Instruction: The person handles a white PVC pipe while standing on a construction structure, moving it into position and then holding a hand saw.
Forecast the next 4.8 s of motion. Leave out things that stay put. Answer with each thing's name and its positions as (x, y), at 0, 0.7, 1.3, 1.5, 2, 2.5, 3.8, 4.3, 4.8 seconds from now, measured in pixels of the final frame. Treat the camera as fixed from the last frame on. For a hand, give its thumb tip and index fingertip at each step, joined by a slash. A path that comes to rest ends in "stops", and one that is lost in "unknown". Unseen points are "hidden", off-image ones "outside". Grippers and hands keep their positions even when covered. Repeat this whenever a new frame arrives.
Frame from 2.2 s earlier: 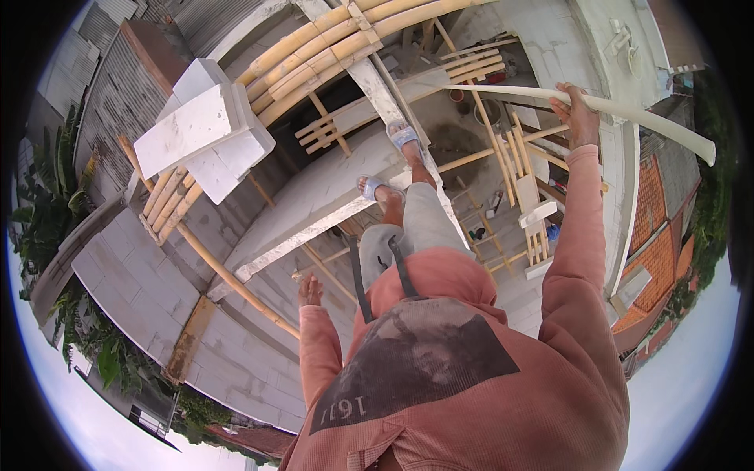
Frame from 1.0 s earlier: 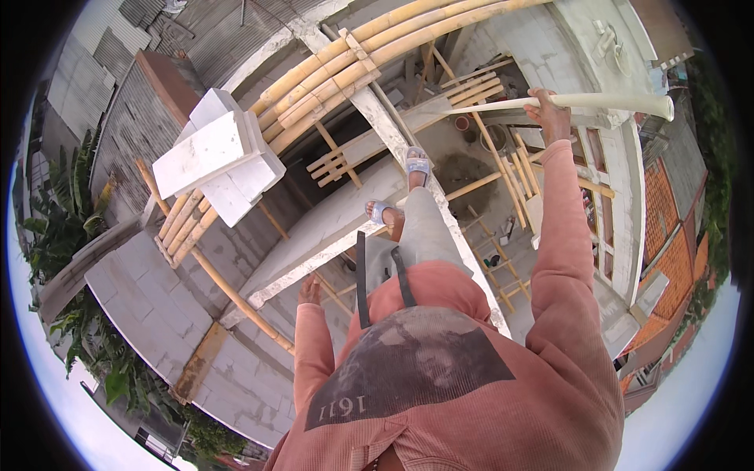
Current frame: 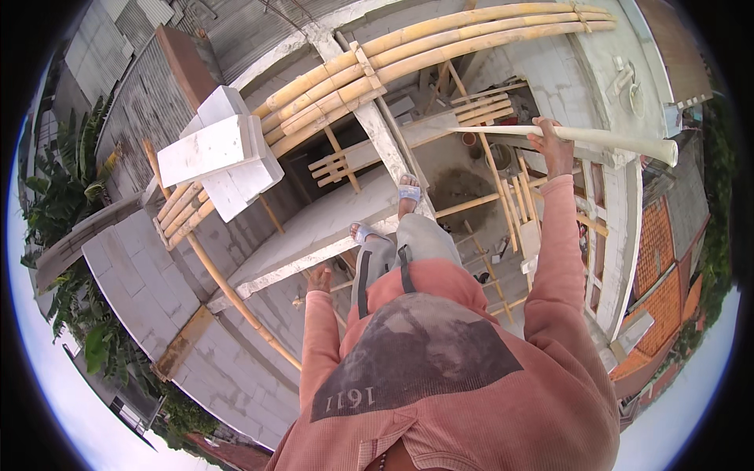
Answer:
long white PVC pipe: (554, 132) (567, 135) (571, 139) (571, 140) (571, 153) (573, 197) (534, 287) (510, 279) (488, 274)
left hand: (326, 267)/(321, 264) (320, 254)/(316, 253) (306, 193)/(302, 192) (302, 172)/(297, 175) (299, 147)/(294, 144) (333, 176)/(329, 169) (526, 336)/(555, 336) (499, 322)/(516, 327) (395, 236)/(385, 216)
right hand: (540, 119)/(538, 121) (550, 122)/(545, 122) (555, 120)/(547, 121) (554, 119)/(546, 121) (558, 132)/(549, 131) (562, 167)/(554, 165) (514, 272)/(519, 270) (501, 290)/(492, 285) (482, 288)/(478, 290)

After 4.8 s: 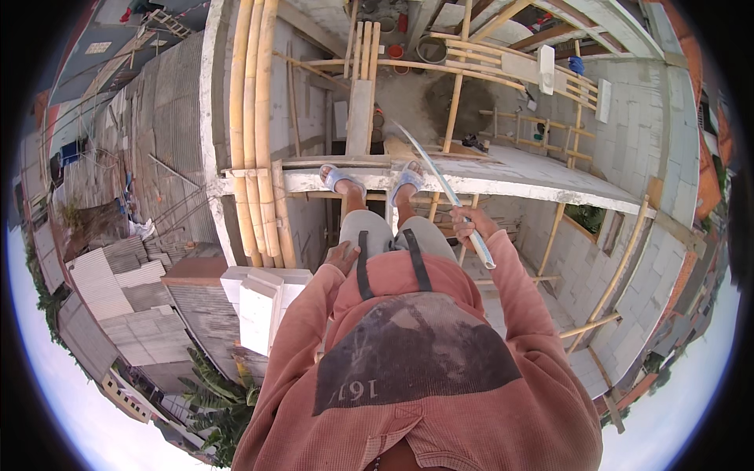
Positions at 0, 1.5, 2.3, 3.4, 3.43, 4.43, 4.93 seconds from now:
left hand: (361, 252)/(348, 244) (298, 240)/(305, 243) (324, 238)/(327, 252) (333, 233)/(334, 247) (333, 233)/(333, 246) (331, 238)/(334, 249) (322, 237)/(345, 251)
right hand: (458, 207)/(456, 212) (458, 213)/(461, 215) (469, 211)/(473, 212) stops

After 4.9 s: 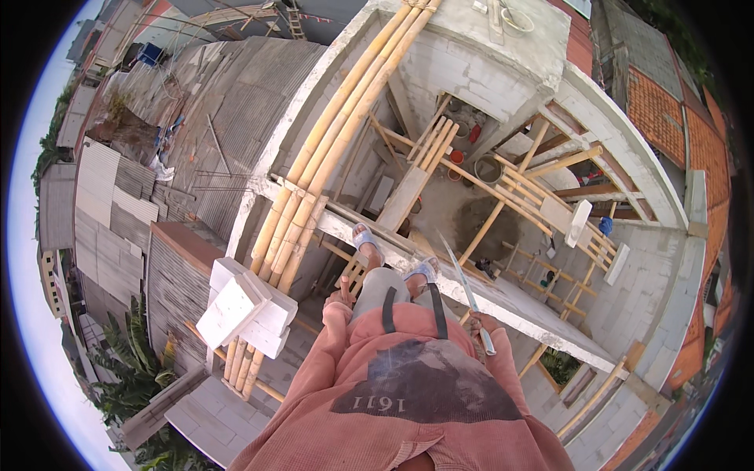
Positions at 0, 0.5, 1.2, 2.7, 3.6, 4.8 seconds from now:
long white PVC pipe: (469, 292) (467, 288) (466, 287) (465, 289) (470, 291) (451, 283)
left hand: (345, 276)/(354, 299) (349, 281)/(355, 301) (352, 287)/(351, 295) (349, 270)/(357, 293) (361, 282)/(349, 283) (368, 300)/(343, 275)
right hand: (471, 313)/(471, 312) (473, 310)/(472, 309) (474, 307)/(475, 310) (473, 304)/(473, 307) (470, 304)/(472, 306) (448, 300)/(448, 304)

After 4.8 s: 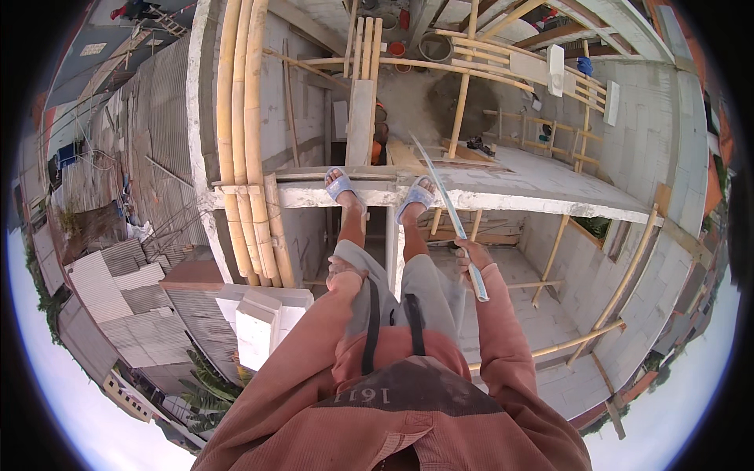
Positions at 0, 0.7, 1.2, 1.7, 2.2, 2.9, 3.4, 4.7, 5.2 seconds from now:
long white PVC pipe: (454, 214) (452, 192) (450, 185) (444, 187) (445, 189) (445, 216) (446, 215) (445, 191) (444, 190)
right hand: (458, 237)/(460, 241) (453, 205)/(455, 210) (452, 199)/(452, 201) (444, 204)/(446, 208) (444, 206)/(444, 209) (439, 243)/(438, 245) (442, 243)/(442, 244) (444, 207)/(445, 210) (444, 207)/(445, 210)

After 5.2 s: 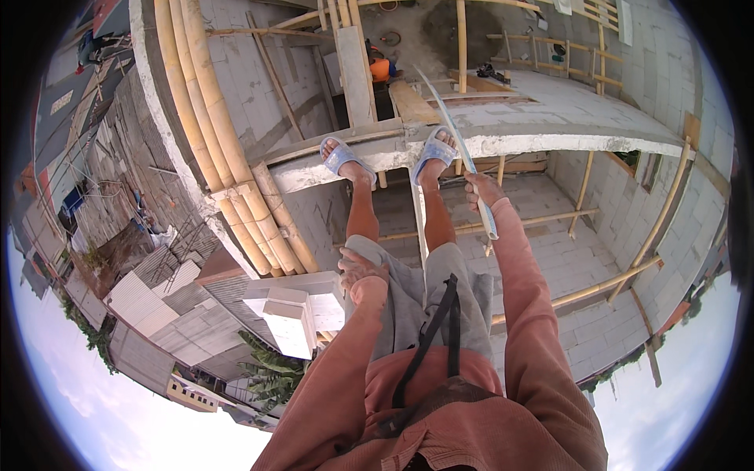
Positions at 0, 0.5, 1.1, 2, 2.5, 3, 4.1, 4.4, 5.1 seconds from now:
long white PVC pipe: (463, 151) (463, 154) (469, 159) (455, 153) (445, 146) (442, 150) (434, 158) (434, 157) (435, 152)
left hand: (384, 266)/(339, 250) (384, 266)/(340, 250) (384, 266)/(340, 251) (372, 249)/(341, 249) stops
right hand: (466, 172)/(468, 176) (467, 177)/(469, 182) (473, 180)/(474, 185) (461, 170)/(461, 173) (451, 163)/(453, 167) (443, 165)/(445, 171) (438, 180)/(441, 184) (438, 178)/(442, 185) (438, 172)/(442, 174)

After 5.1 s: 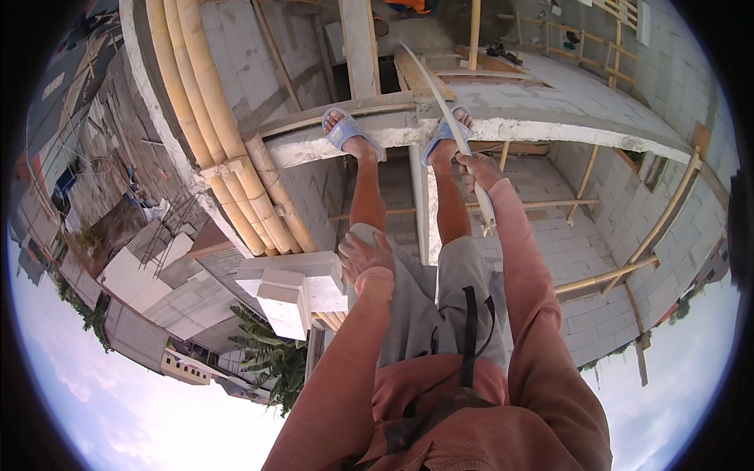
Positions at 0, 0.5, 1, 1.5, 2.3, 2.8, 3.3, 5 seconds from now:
long white PVC pipe: (457, 134) (456, 137) (450, 127) (446, 126) (444, 126) (444, 123) (441, 124) (439, 117)
right hand: (459, 156)/(463, 159) (457, 154)/(455, 159) (450, 150)/(453, 150) (445, 148)/(446, 153) (441, 148)/(442, 148) (445, 145)/(447, 150) (434, 143)/(437, 147) (435, 135)/(437, 141)

